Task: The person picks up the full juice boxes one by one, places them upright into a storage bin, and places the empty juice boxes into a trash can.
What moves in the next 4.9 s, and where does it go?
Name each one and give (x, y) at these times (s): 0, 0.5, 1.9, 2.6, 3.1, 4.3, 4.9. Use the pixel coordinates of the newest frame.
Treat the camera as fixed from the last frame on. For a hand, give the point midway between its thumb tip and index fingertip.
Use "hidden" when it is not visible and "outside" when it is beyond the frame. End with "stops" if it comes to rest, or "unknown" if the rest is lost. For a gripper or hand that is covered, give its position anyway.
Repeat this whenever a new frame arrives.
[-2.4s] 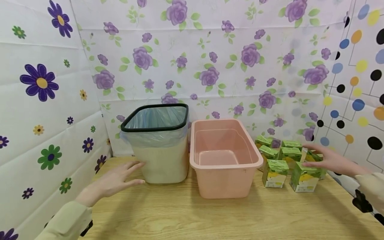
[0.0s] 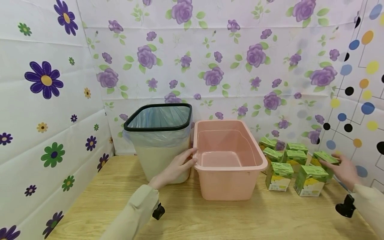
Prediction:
green and yellow juice box: (324, 165) (323, 165) (319, 127) (270, 120) (243, 127) (211, 147) (210, 154)
right hand: (321, 156) (322, 157) (321, 120) (272, 111) (244, 115) (209, 138) (208, 146)

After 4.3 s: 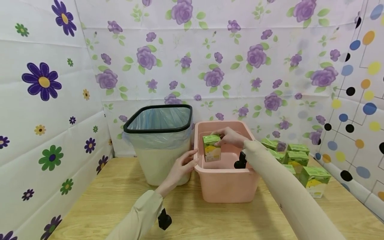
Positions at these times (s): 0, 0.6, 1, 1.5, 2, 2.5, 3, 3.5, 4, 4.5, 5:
green and yellow juice box: (212, 148) (211, 156) (210, 158) stops
right hand: (210, 139) (209, 147) (208, 152) (209, 155) (209, 154) (212, 137) (229, 127) (255, 127) (280, 134) (294, 146) (296, 150)

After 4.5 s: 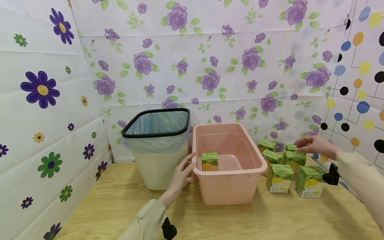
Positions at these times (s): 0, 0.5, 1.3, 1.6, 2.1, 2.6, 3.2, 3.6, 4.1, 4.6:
green and yellow juice box: (295, 161) (295, 161) (294, 162) (294, 162) (293, 162) (296, 161) (295, 147) (296, 144) (283, 134) (263, 131)
right hand: (291, 146) (293, 150) (289, 154) (288, 155) (287, 155) (291, 150) (293, 134) (294, 130) (283, 121) (262, 119)

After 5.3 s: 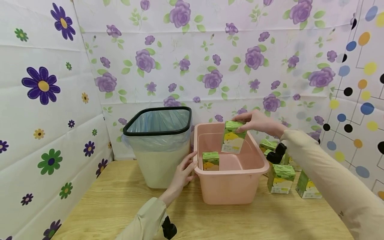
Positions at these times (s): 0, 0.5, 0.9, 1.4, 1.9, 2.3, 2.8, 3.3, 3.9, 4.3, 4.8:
green and yellow juice box: (233, 137) (219, 148) (216, 152) (214, 157) (215, 162) (213, 165) stops
right hand: (230, 125) (215, 138) (210, 141) (208, 148) (209, 156) (209, 162) (209, 167) (209, 167) (212, 150) (221, 142) (235, 127)

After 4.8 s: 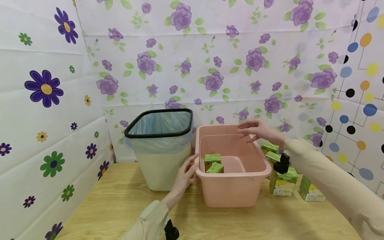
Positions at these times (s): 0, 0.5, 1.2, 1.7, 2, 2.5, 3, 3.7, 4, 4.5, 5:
green and yellow juice box: (273, 160) (273, 160) (273, 160) (273, 160) (275, 161) (275, 162) (275, 162) (278, 161) (280, 157) (283, 145) (280, 136)
right hand: (236, 128) (258, 125) (274, 142) (272, 150) (271, 153) (270, 155) (270, 156) (274, 154) (276, 149) (282, 134) (279, 122)

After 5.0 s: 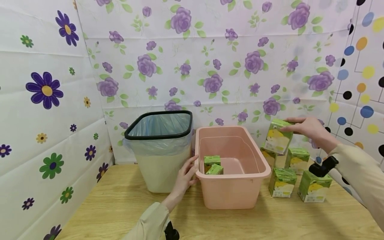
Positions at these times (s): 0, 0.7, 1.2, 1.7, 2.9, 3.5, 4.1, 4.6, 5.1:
green and yellow juice box: (279, 137) (260, 125) (242, 127) (228, 129) (223, 143) (223, 152) (226, 158) (228, 161) (228, 162)
right hand: (278, 124) (261, 112) (242, 114) (227, 118) (221, 135) (220, 143) (222, 149) (223, 152) (224, 153)

